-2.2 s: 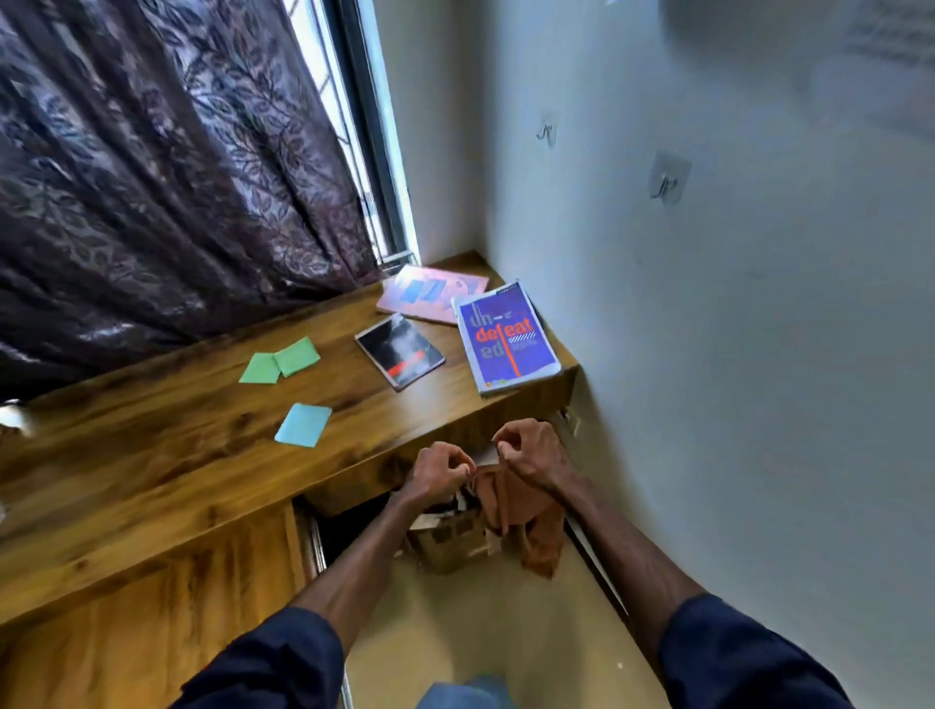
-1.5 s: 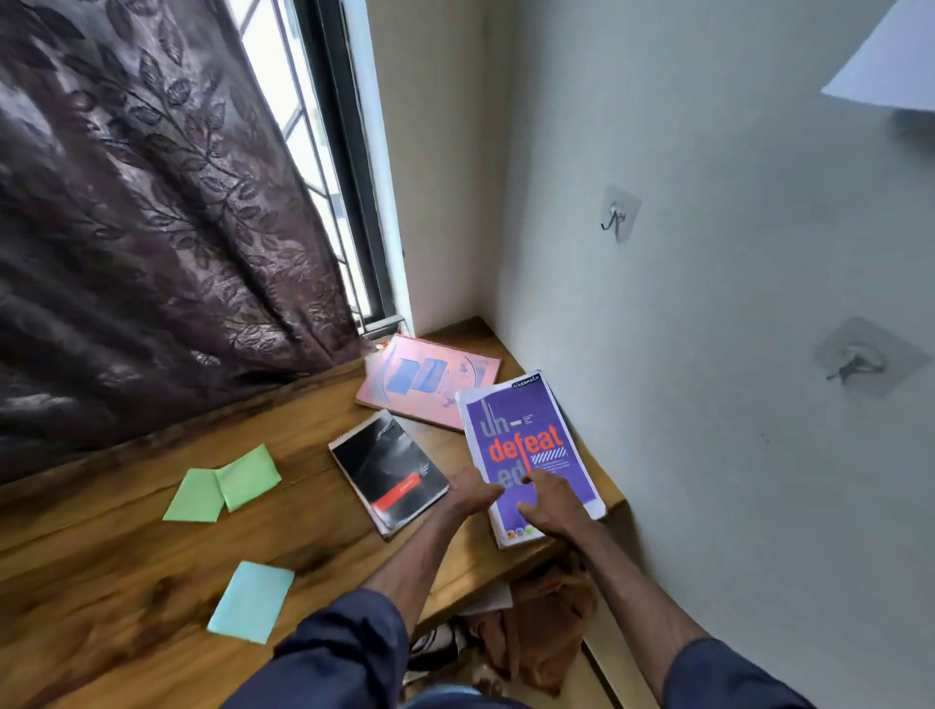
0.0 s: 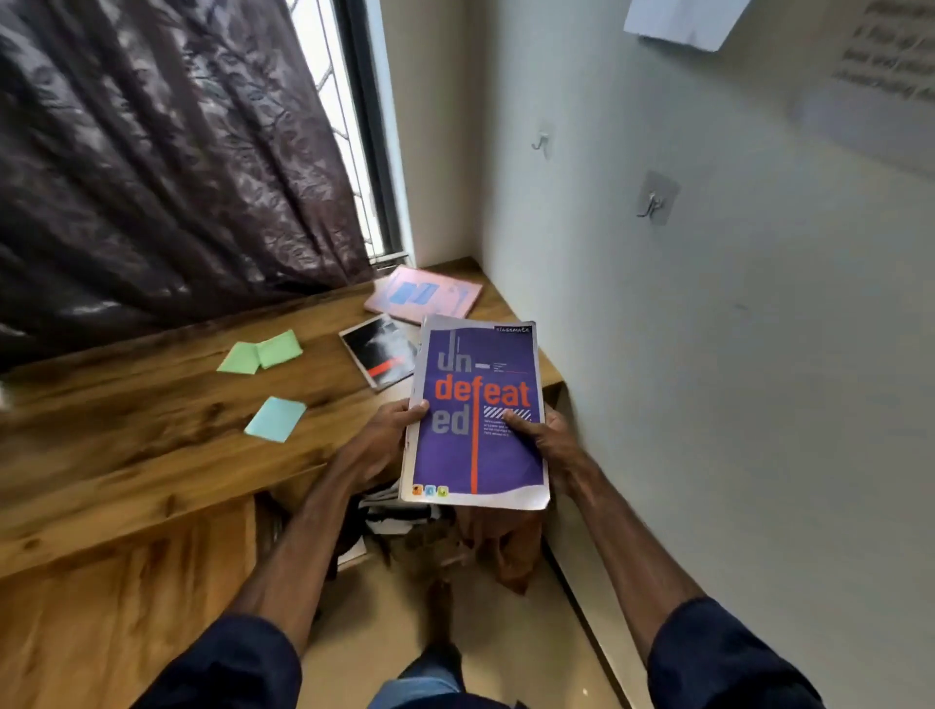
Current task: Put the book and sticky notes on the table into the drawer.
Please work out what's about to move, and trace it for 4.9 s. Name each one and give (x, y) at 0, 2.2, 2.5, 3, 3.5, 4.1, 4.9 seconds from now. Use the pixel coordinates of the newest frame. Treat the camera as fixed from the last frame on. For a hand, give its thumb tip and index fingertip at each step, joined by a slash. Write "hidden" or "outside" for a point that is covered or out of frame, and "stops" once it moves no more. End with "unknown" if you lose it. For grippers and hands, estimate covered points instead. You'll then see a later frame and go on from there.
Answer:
purple "undefeated" book: (476, 412) (3, 682) (10, 682) outside outside outside outside
right hand: (503, 417)/(505, 408) (42, 686)/(87, 658) (35, 699)/(70, 669) outside/(15, 685) outside outside/(37, 653) (344, 589)/(350, 571)

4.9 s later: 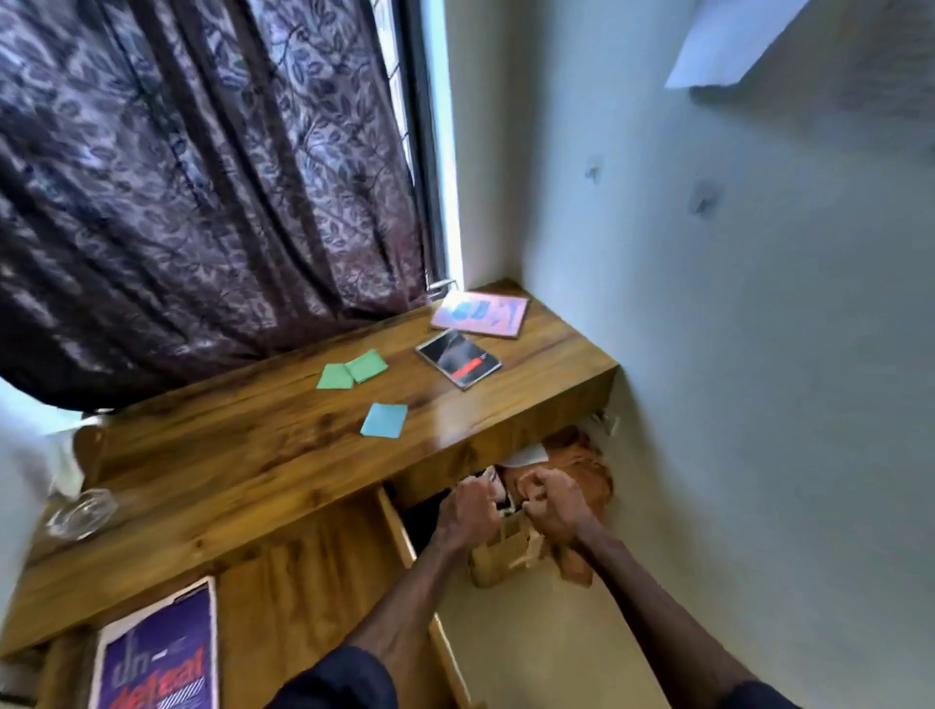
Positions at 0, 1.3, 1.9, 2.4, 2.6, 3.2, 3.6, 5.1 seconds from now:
pink book: (481, 313) (481, 313) (480, 315) (480, 315) (478, 315) (488, 294) (500, 305) (397, 504)
left hand: (489, 501)/(495, 489) (488, 332)/(484, 335) (476, 319)/(450, 305) (474, 315)/(437, 302) (461, 305)/(432, 308) (475, 289)/(474, 293) (483, 308)/(485, 319) (365, 534)/(353, 534)
right hand: (529, 507)/(527, 496) (530, 330)/(531, 320) (505, 329)/(505, 311) (505, 335)/(503, 314) (511, 331)/(502, 310) (513, 290)/(510, 304) (514, 305)/(517, 299) (441, 503)/(432, 486)

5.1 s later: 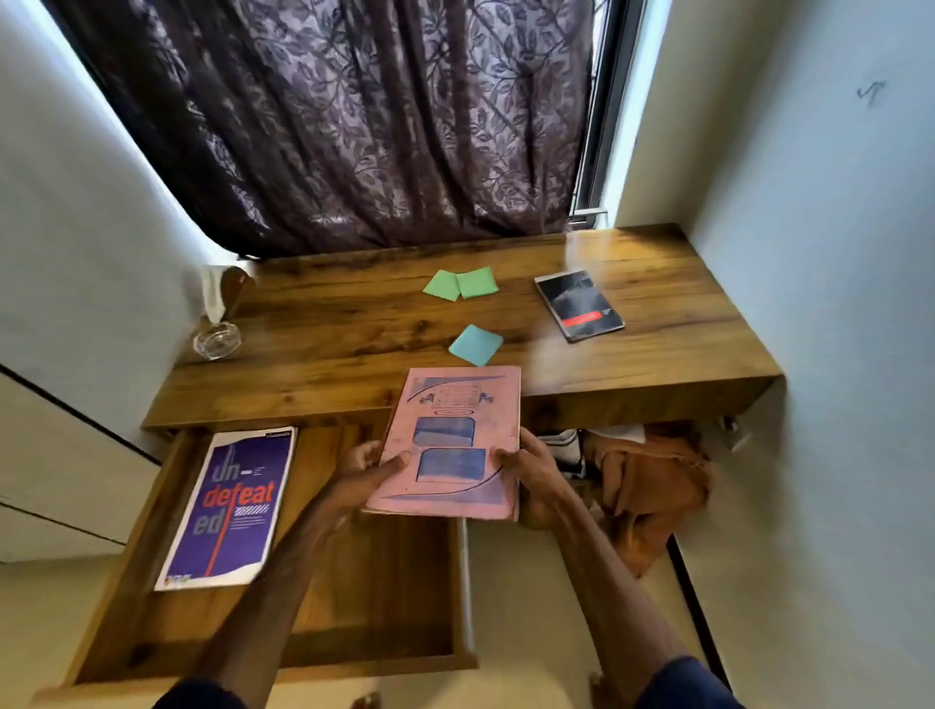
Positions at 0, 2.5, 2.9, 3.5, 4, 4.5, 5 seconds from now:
pink book: (451, 440) (348, 486) (350, 492) (341, 480) stops
left hand: (408, 458)/(401, 451) (257, 539)/(291, 496) (254, 555)/(288, 509) (346, 537)/(364, 510) (509, 495)/(520, 480) (586, 423)/(590, 417) (568, 301)/(568, 296)
right hand: (493, 459)/(491, 438) (335, 541)/(363, 513) (343, 571)/(367, 523) (408, 539)/(417, 519) (567, 517)/(562, 494) (645, 430)/(645, 408) (616, 314)/(614, 301)

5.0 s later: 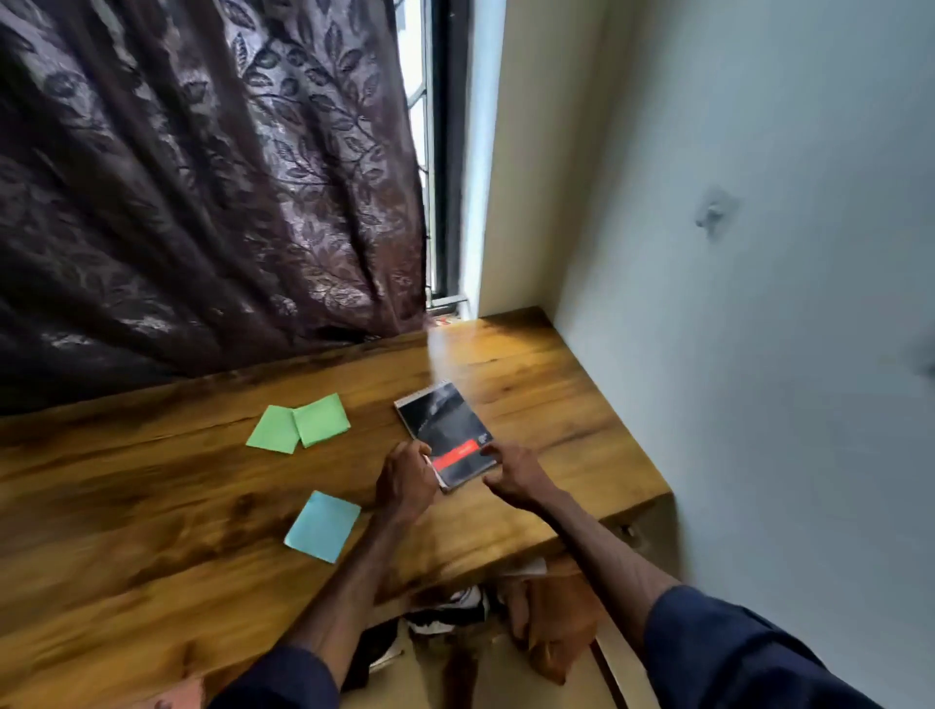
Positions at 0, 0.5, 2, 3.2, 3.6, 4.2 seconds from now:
black spiral notepad with red stripe: (446, 434) (442, 428) (370, 689) outside outside outside
left hand: (432, 466)/(432, 455) (453, 439)/(406, 431) outside outside outside outside
right hand: (491, 478)/(488, 453) (461, 454)/(477, 432) outside/(425, 696) outside outside outside

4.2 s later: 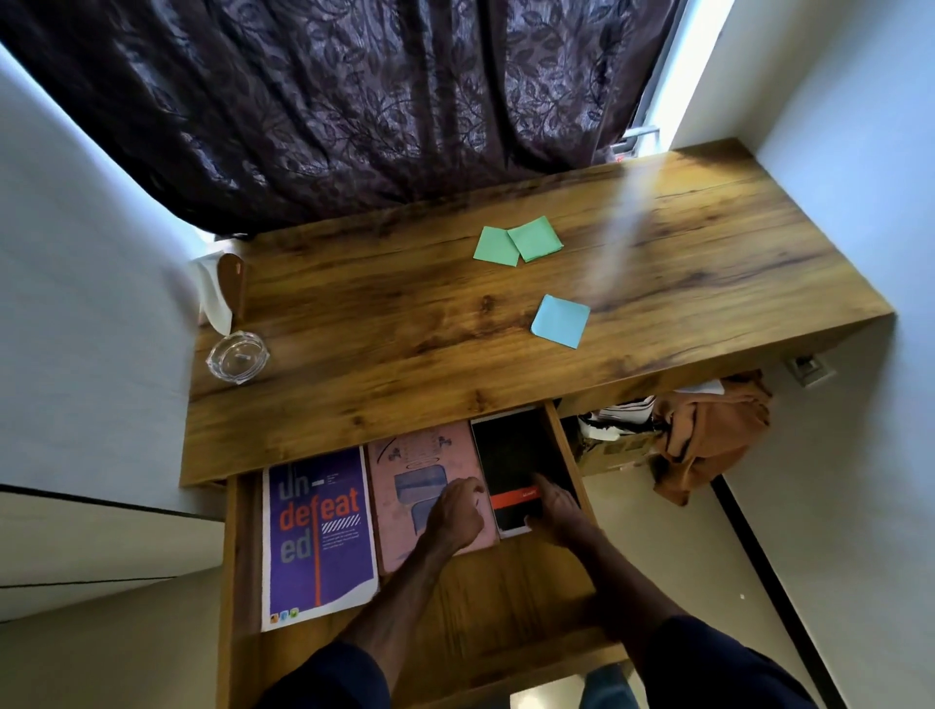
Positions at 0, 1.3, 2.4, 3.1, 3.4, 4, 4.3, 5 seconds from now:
blue sticky note pad: (560, 320) (558, 320) (565, 295) (578, 315) (570, 365) (569, 402) (573, 450) (554, 502)
green sticky note pad: (495, 247) (495, 247) (502, 238) (499, 308) (494, 360) (490, 408) (503, 464) (479, 546)
left hand: (464, 510)/(482, 484) (507, 333)/(509, 325) (518, 256)/(469, 233) (490, 329)/(477, 327) (482, 381)/(473, 372) (470, 420)/(459, 393) (474, 460)/(468, 440) (446, 506)/(459, 501)
right hand: (532, 514)/(538, 465) (564, 323)/(589, 284) (572, 290)/(575, 290) (584, 314)/(583, 318) (578, 375)/(576, 372) (582, 427)/(577, 411) (586, 472)/(583, 456) (564, 527)/(570, 512)

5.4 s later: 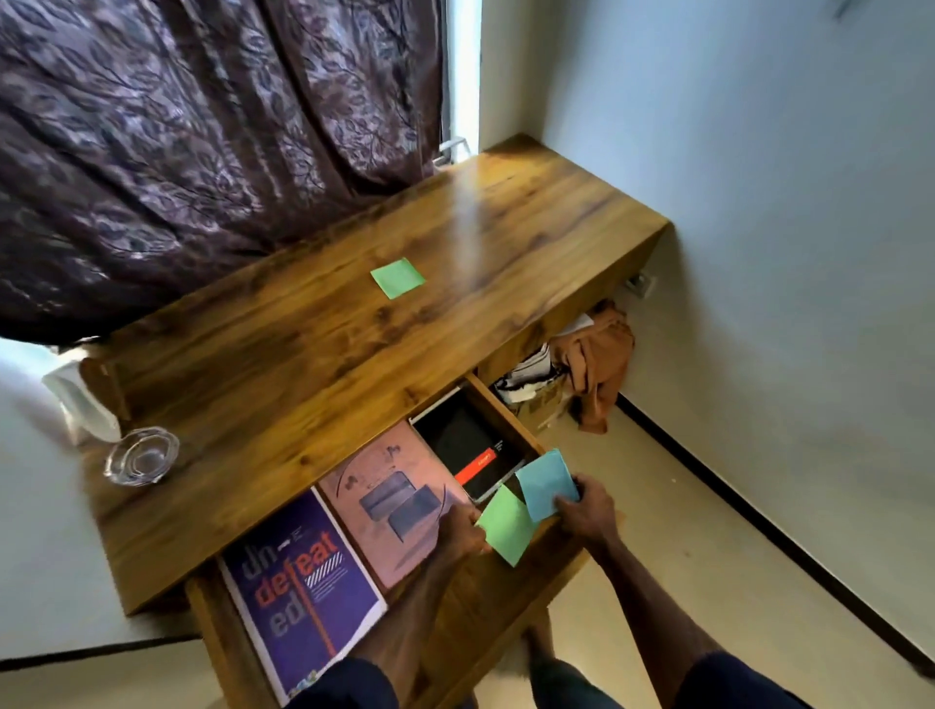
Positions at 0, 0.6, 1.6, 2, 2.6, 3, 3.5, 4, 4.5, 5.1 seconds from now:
blue sticky note pad: (546, 484) (548, 495) (468, 570) stops
green sticky note pad: (505, 525) (529, 518) stops
green sticky note pad: (397, 278) (397, 278) (397, 278) (397, 278) (397, 278) (397, 288) (403, 305) (429, 419) (426, 606) (422, 631)
left hand: (482, 524)/(479, 518) (518, 507)/(505, 503) (414, 559)/(417, 553) (398, 410)/(407, 403) (385, 334)/(364, 309) (383, 346)/(372, 308) (377, 336)/(370, 315) (406, 406)/(400, 410) (395, 609)/(390, 611) (389, 637)/(369, 636)
right hand: (559, 498)/(564, 484) (556, 499)/(563, 487) (477, 547)/(489, 535) (437, 392)/(435, 391) (407, 291)/(421, 271) (402, 271)/(428, 265) (411, 295)/(421, 300) (431, 419)/(440, 424) (448, 589)/(458, 573) (449, 595)/(449, 587)

